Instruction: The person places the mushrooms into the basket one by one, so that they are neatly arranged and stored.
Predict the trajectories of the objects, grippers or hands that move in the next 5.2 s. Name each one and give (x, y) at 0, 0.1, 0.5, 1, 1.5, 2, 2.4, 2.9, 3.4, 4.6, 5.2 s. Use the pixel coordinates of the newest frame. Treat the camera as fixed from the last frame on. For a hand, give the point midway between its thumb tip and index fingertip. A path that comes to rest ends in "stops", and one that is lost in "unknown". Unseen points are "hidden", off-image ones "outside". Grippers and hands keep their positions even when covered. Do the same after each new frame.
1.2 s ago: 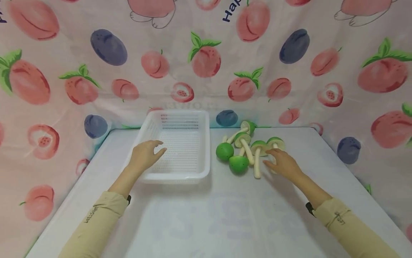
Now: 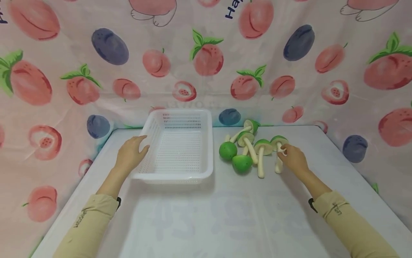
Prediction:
green-capped mushroom with white stem: (279, 149) (279, 149) (279, 150) (278, 150) (278, 149) (279, 149) (279, 148) (279, 146) (276, 142) (246, 131) (225, 123)
left hand: (149, 141) (149, 143) (153, 146) (154, 148) (154, 148) (154, 149) (153, 149) (152, 148) (143, 145) (144, 145) (149, 146)
right hand: (281, 150) (281, 150) (283, 149) (281, 151) (280, 150) (282, 149) (283, 148) (283, 146) (281, 142) (252, 130) (228, 122)

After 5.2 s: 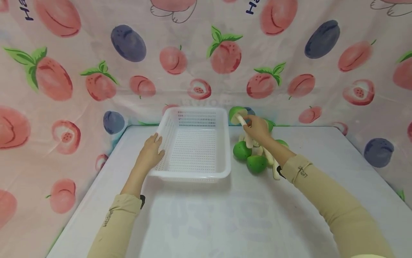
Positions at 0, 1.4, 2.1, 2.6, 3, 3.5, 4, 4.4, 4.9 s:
green-capped mushroom with white stem: (243, 123) (194, 114) (182, 118) (182, 126) (182, 132) stops
right hand: (244, 122) (197, 115) (185, 118) (185, 128) (185, 133) (184, 136) (188, 134) (188, 128) (186, 122)

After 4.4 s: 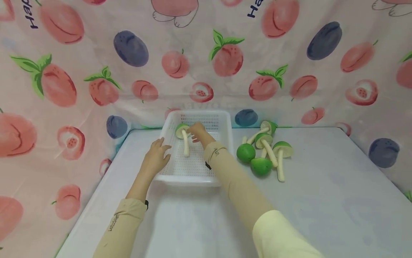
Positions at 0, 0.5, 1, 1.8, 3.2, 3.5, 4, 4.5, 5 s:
right hand: (191, 130) (188, 125) (193, 120) (204, 123) (244, 125) (259, 128) (275, 139) (287, 148) (287, 155)

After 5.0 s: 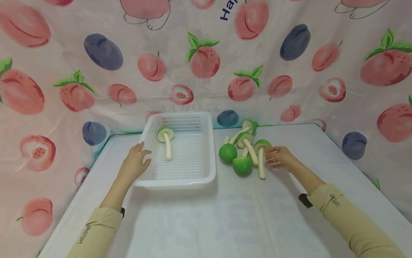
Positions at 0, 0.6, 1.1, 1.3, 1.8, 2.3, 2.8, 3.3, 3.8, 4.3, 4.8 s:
green-capped mushroom with white stem: (261, 154) (260, 155) (262, 154) (263, 154) (260, 153) (260, 150) (260, 146) (252, 141) (240, 140) (227, 138) (215, 137)
right hand: (266, 153) (263, 155) (261, 158) (263, 158) (261, 158) (262, 154) (262, 148) (257, 143) (246, 142) (235, 139) (223, 139)

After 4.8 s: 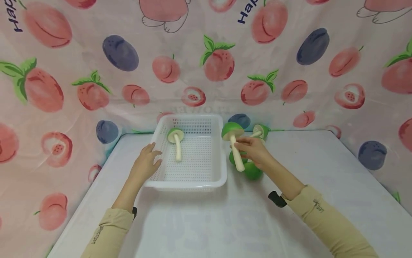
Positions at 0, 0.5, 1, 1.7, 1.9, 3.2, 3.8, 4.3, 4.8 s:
green-capped mushroom with white stem: (234, 141) (222, 140) (211, 138) (204, 134) (202, 133) (190, 124) (192, 131) (189, 136) (191, 139)
right hand: (235, 142) (222, 141) (213, 139) (204, 135) (202, 134) (189, 125) (191, 132) (192, 136) (195, 139)

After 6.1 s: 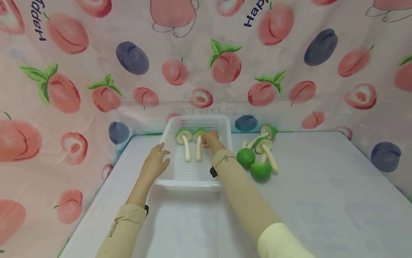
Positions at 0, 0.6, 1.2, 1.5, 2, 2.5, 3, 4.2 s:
right hand: (205, 136) (206, 127) (205, 120) (201, 118) (203, 115) (214, 118) (230, 129) (263, 142)

